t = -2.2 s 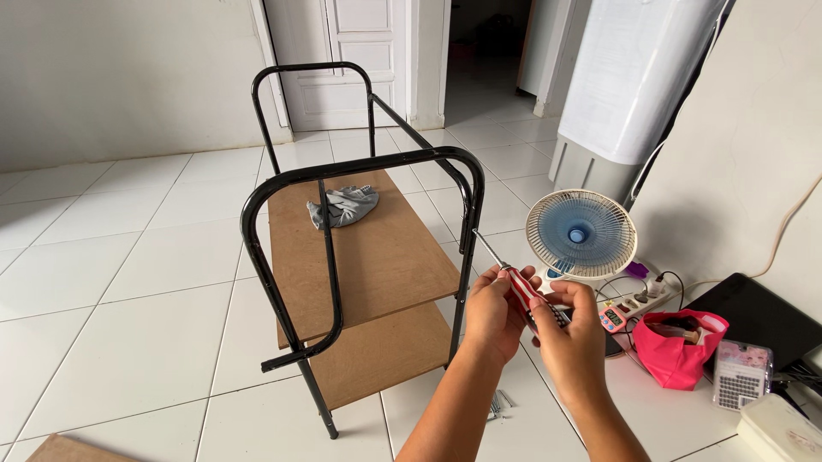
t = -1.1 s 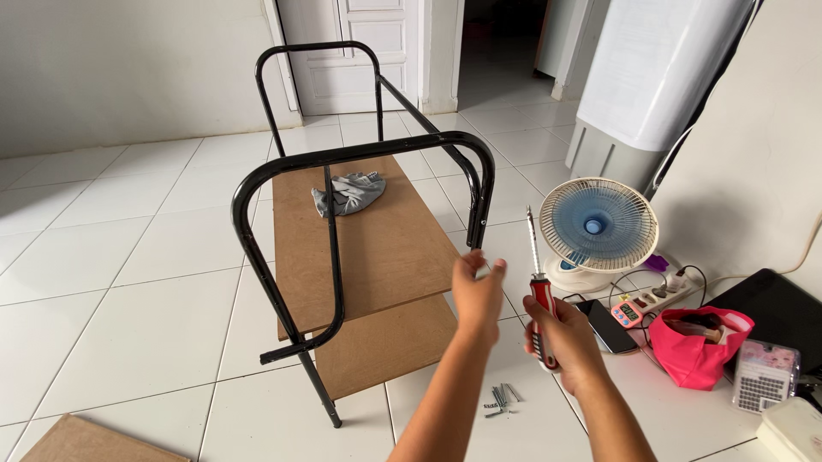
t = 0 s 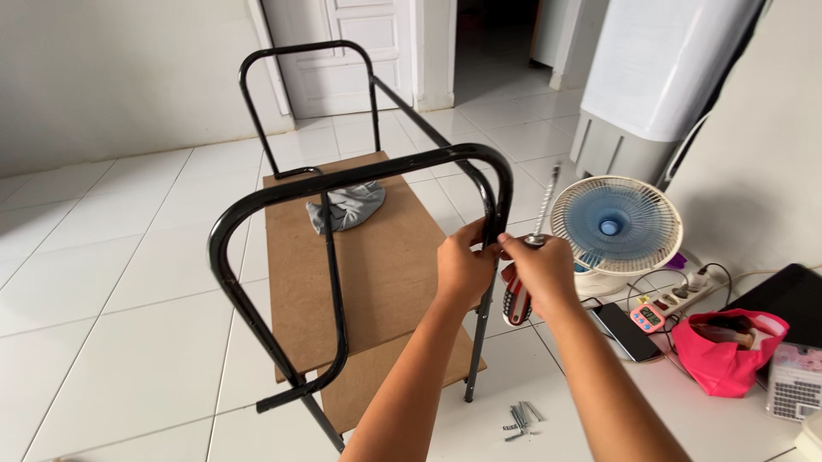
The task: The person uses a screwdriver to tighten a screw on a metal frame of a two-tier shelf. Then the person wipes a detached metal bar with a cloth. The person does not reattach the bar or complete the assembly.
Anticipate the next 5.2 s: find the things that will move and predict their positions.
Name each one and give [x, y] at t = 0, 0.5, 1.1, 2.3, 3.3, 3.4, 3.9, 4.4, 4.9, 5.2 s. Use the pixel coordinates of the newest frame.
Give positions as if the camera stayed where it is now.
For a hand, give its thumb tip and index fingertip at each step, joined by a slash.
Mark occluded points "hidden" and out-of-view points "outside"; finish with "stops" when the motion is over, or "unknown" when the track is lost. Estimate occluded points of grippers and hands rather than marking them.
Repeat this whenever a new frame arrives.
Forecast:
red and white handled screwdriver: [530, 250] [526, 246] [509, 244] [515, 250] [512, 251] [510, 251] [517, 250] stops
left hand: [495, 245]/[490, 219] [484, 231]/[488, 222] [484, 228]/[489, 223] [478, 218]/[482, 227] [478, 219]/[488, 228] [479, 220]/[488, 229] [479, 219]/[489, 228] [478, 216]/[494, 231] [480, 219]/[498, 232] [480, 222]/[491, 226]

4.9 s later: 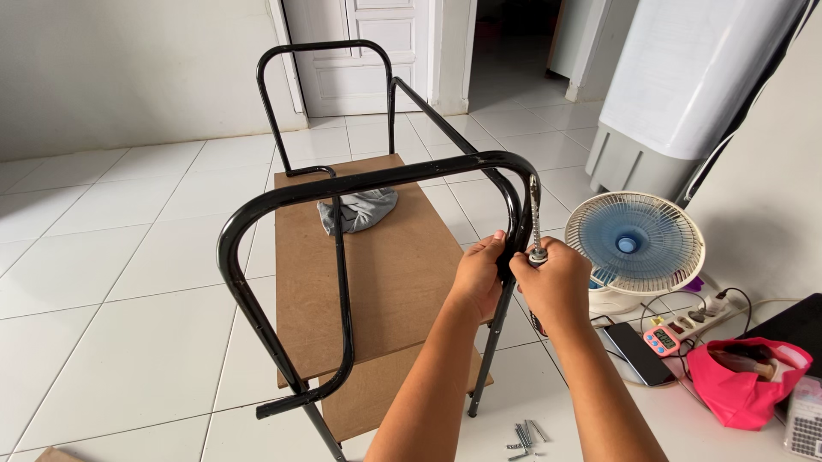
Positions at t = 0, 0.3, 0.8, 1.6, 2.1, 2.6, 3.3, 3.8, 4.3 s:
red and white handled screwdriver: [537, 255] [534, 261] [537, 268] [527, 268] [531, 266] [535, 267] [537, 261] [542, 261] [548, 271]
black metal bar with bent ends: [448, 128] [448, 131] [447, 128] [445, 129] [461, 129] [485, 159] [477, 138] [452, 130] [451, 131]
left hand: [499, 231]/[518, 246] [498, 234]/[511, 239] [497, 236]/[502, 236] [499, 231]/[508, 240] [505, 224]/[513, 239] [521, 222]/[504, 243] [509, 223]/[510, 249] [497, 228]/[522, 242] [495, 228]/[518, 248]

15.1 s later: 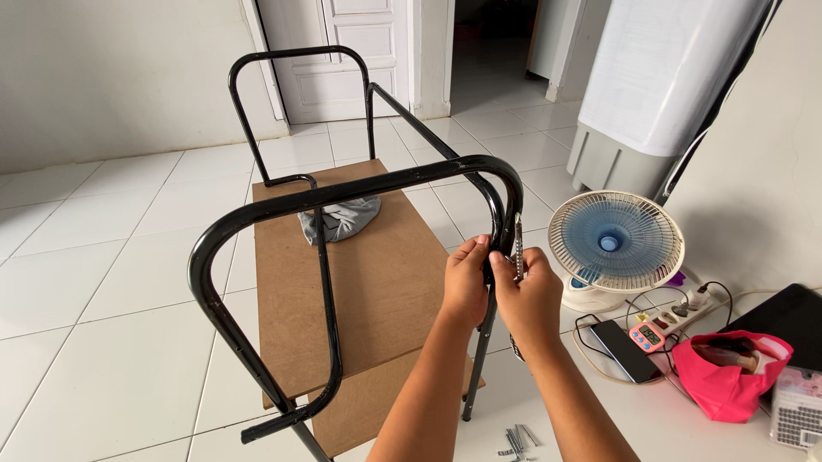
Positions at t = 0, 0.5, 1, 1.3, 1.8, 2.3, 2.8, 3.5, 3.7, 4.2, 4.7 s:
red and white handled screwdriver: [519, 276] [524, 277] [519, 276] [523, 279] [532, 287] [546, 295] [556, 314] [543, 356] [541, 362] [544, 373] [535, 380]
black metal bar with bent ends: [426, 131] [428, 133] [429, 134] [428, 133] [429, 134] [434, 135] [398, 189] [326, 238] [318, 251] [316, 263] [315, 274]
long silver screw: hidden [507, 261] [508, 263] [508, 264] [508, 266] [524, 268] [532, 284] [508, 333] [506, 338] [509, 348] [495, 334]
left hand: [481, 239]/[496, 242] [486, 233]/[495, 244] [479, 229]/[490, 238] [476, 229]/[486, 237] [474, 227]/[487, 236] [466, 228]/[471, 235] [391, 241]/[408, 243] [350, 330]/[354, 337] [350, 339]/[354, 346] [341, 354]/[349, 349] [314, 381]/[328, 362]
right hand: [498, 256]/[512, 277] [500, 262]/[516, 268] [505, 258]/[509, 280] [508, 262]/[503, 278] [515, 272]/[507, 287] [534, 277]/[522, 291] [542, 292]/[532, 312] [523, 344]/[517, 361] [521, 351]/[516, 367] [520, 359]/[520, 378] [507, 350]/[508, 372]

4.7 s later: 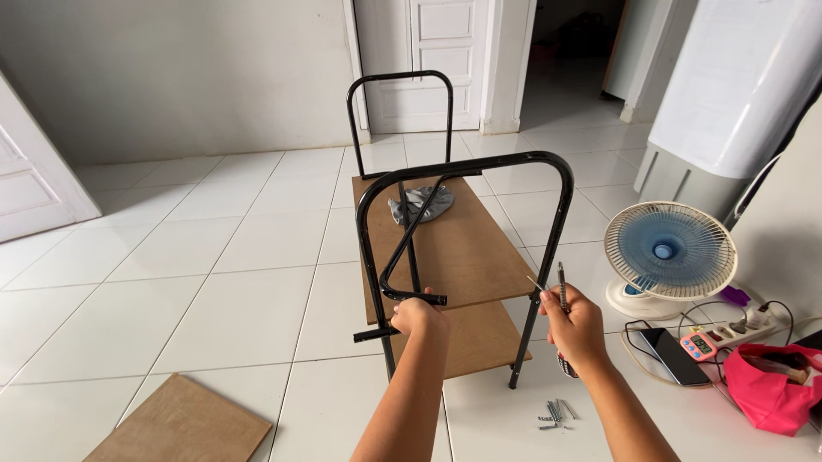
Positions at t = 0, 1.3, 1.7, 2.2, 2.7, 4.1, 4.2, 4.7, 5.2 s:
red and white handled screwdriver: [564, 318] [517, 329] [558, 328] [623, 339] [612, 360] [613, 393] [612, 395] [592, 396] hidden
long silver screw: [536, 284] [494, 299] [537, 296] [601, 318] [576, 353] hidden hidden hidden hidden
left hand: [397, 310]/[406, 302] [410, 301]/[421, 306] [469, 289]/[471, 298] [540, 337]/[538, 344] [522, 372]/[519, 369] [558, 397]/[553, 388] [566, 399]/[561, 389] [549, 301]/[543, 296] [418, 264]/[411, 262]
right hand: [544, 295]/[544, 313] [501, 306]/[501, 321] [546, 303]/[540, 318] [604, 326]/[603, 330] [581, 361]/[582, 363] [605, 407]/[614, 401] [601, 411]/[617, 403] [578, 336]/[592, 335] [481, 297]/[480, 305]

